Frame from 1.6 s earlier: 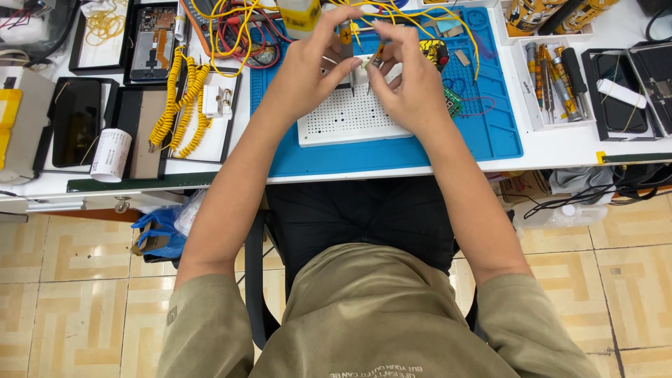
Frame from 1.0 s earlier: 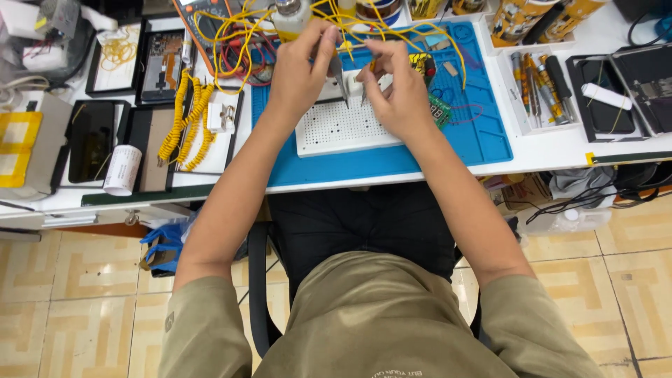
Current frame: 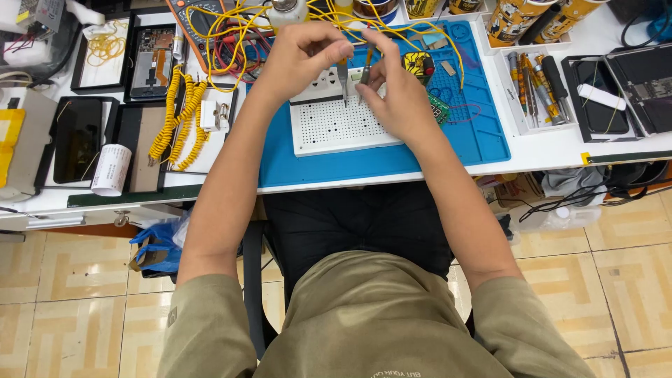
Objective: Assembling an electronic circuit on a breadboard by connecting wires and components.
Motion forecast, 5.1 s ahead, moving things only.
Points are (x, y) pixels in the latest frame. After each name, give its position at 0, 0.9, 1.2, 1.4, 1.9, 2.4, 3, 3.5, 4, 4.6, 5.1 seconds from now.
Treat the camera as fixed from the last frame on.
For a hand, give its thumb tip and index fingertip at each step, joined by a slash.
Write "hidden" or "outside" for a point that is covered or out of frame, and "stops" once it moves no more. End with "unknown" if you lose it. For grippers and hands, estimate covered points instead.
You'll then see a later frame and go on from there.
thick gray and orange screwdriver: (342, 71) (347, 71) (349, 73) (348, 72) (339, 63) (349, 74) (351, 70) (355, 75) (357, 77) (350, 70) (354, 81)
slim orange precision screwdriver: (365, 73) (387, 56) (375, 69) (378, 71) (373, 73) (373, 73) (372, 73) (372, 74) (373, 73) (375, 75) (370, 80)
left hand: (352, 45)/(350, 53) (361, 57)/(343, 53) (362, 58)/(345, 58) (363, 59)/(342, 59) (349, 40)/(334, 44) (364, 59)/(344, 57) (361, 54)/(349, 54) (365, 61)/(356, 61) (369, 65)/(362, 61) (357, 48)/(343, 55) (363, 77)/(357, 74)
right hand: (356, 90)/(367, 32) (378, 61)/(406, 15) (365, 81)/(374, 32) (364, 83)/(381, 29) (361, 88)/(371, 41) (362, 86)/(371, 35) (361, 86)/(371, 34) (361, 87)/(371, 35) (363, 83)/(372, 33) (371, 80)/(374, 47) (362, 91)/(371, 49)

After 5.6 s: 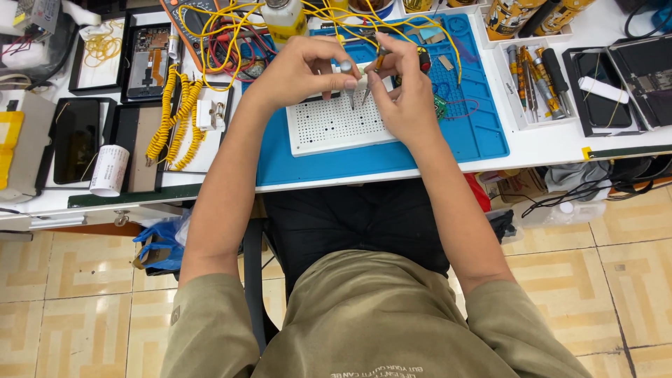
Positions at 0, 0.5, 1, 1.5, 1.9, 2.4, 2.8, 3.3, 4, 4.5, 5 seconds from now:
thick gray and orange screwdriver: (349, 84) (348, 82) (361, 84) (358, 79) (356, 79) (354, 76) (351, 73) (354, 78) (347, 70) stops
slim orange precision screwdriver: (375, 71) (371, 71) (395, 63) (381, 68) (382, 67) (384, 68) (383, 69) (375, 78) (377, 78) (378, 78) (370, 70)
left hand: (356, 86)/(358, 79) (354, 83)/(354, 76) (372, 85)/(370, 72) (364, 81)/(362, 60) (364, 79)/(359, 59) (363, 77)/(351, 62) (359, 77)/(359, 51) (358, 56)/(364, 61) (351, 35)/(360, 36) (350, 43)/(358, 37) (353, 50)/(352, 31)
right hand: (369, 75)/(380, 36) (362, 84)/(375, 35) (387, 64)/(416, 21) (371, 76)/(389, 33) (372, 77)/(389, 33) (375, 77)/(393, 34) (375, 78)/(391, 34) (372, 80)/(373, 55) (381, 74)/(369, 58) (385, 70)/(383, 41) (370, 83)/(365, 39)

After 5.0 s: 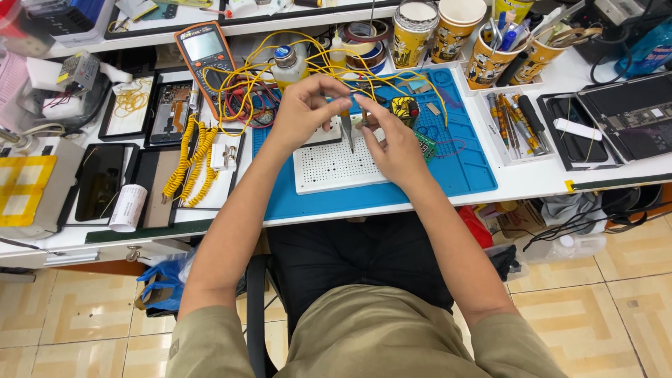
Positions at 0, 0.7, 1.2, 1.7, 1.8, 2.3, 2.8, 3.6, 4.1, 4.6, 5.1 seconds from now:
slim orange precision screwdriver: (364, 119) (374, 121) (379, 117) (376, 118) (375, 118) (369, 120) (358, 128) (364, 120) (358, 122) (374, 115) (349, 131)
left hand: (350, 103)/(349, 88) (358, 112)/(369, 90) (352, 103)/(360, 88) (356, 108)/(360, 93) (355, 107)/(360, 93) (357, 109)/(363, 106) (346, 99)/(354, 91) (358, 115)/(348, 91) (354, 115)/(354, 101) (357, 133)/(353, 122) (352, 112)/(343, 103)
right hand: (365, 129)/(359, 95) (366, 131)/(379, 86) (370, 127)/(387, 85) (367, 129)/(385, 87) (364, 131)/(383, 88) (364, 130)/(367, 99) (358, 135)/(348, 116) (363, 131)/(360, 95) (361, 133)/(381, 83) (368, 125)/(397, 77) (355, 141)/(373, 88)

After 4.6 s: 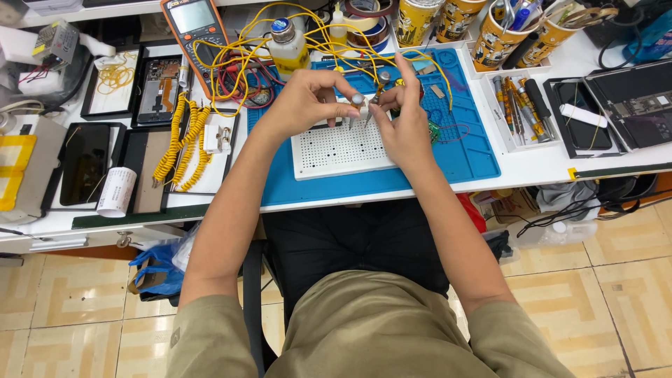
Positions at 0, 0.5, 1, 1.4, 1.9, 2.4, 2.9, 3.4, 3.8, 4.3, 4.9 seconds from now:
thick gray and orange screwdriver: (354, 111) (347, 93) (353, 107) (334, 89) (335, 98) (334, 104) (331, 106) (329, 99) (330, 105) stops
slim orange precision screwdriver: (377, 97) (350, 113) (376, 99) (371, 101) (370, 103) (371, 103) (371, 104) (363, 106) (353, 121) (366, 104) (363, 103)
left hand: (359, 116)/(355, 103) (354, 92)/(344, 82) (357, 113)/(356, 97) (340, 87)/(332, 69) (342, 98)/(336, 79) (343, 104)/(331, 88) (341, 107)/(327, 88) (339, 98)/(338, 75) (343, 89)/(352, 84) (343, 90)/(350, 80) (343, 96)/(347, 83)
right hand: (370, 107)/(402, 56) (356, 124)/(377, 67) (368, 110)/(395, 60) (365, 115)/(379, 65) (364, 117)/(382, 73) (363, 118)/(380, 76) (366, 117)/(383, 77) (360, 121)/(366, 81) (351, 131)/(345, 106) (359, 115)/(371, 83) (356, 111)/(367, 74)

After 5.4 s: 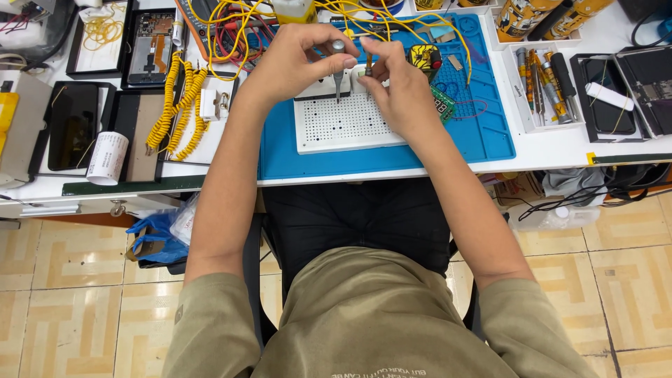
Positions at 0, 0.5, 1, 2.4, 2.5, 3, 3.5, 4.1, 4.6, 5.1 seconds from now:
thick gray and orange screwdriver: (338, 71) (338, 71) (339, 70) (348, 73) (353, 84) (346, 65) (332, 58) (333, 60) stops
slim orange precision screwdriver: (369, 69) (366, 74) (370, 70) (366, 73) (379, 67) (374, 69) (381, 65) (390, 65) (399, 60) (391, 64)
left hand: (356, 61)/(356, 57) (356, 61)/(354, 56) (356, 62)/(354, 56) (361, 84)/(354, 72) (362, 98)/(359, 83) (359, 71)/(369, 33) (348, 59)/(351, 26) (350, 62)/(350, 35) (347, 63)/(350, 38) (341, 39)/(340, 41)
right hand: (361, 80)/(365, 42) (360, 85)/(363, 49) (362, 83)/(371, 40) (361, 87)/(389, 23) (370, 77)/(406, 15) (368, 81)/(380, 37) (371, 80)/(392, 32) (377, 74)/(406, 25) (386, 69)/(416, 26) (379, 74)/(402, 30)

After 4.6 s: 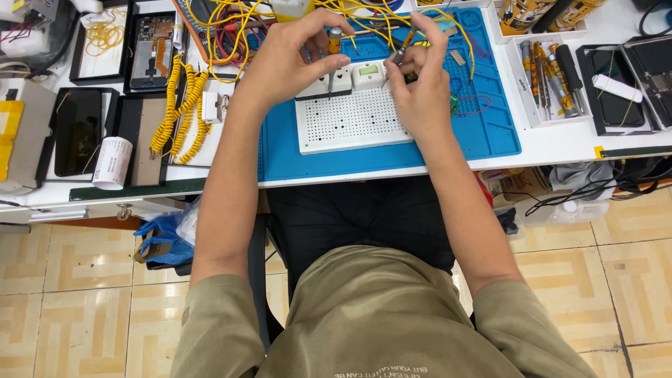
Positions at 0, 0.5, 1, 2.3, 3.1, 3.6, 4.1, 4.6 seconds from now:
thick gray and orange screwdriver: (333, 60) (328, 61) (327, 63) (340, 59) (329, 51) (329, 58) (322, 53) (349, 70)
slim orange precision screwdriver: (399, 56) (391, 61) (391, 60) (383, 69) (394, 58) (401, 53) (378, 70) (383, 67)
left hand: (346, 61)/(349, 35) (340, 36)/(339, 38) (340, 38)/(337, 41) (348, 20)/(357, 48) (345, 15)/(335, 22) (343, 31)/(330, 42) (327, 21)/(314, 36) (357, 47)/(351, 53)
right hand: (386, 65)/(416, 21) (380, 71)/(402, 25) (380, 71)/(405, 22) (379, 74)/(376, 41) (388, 70)/(397, 22) (400, 65)/(411, 29) (373, 83)/(376, 36) (371, 85)/(398, 30)

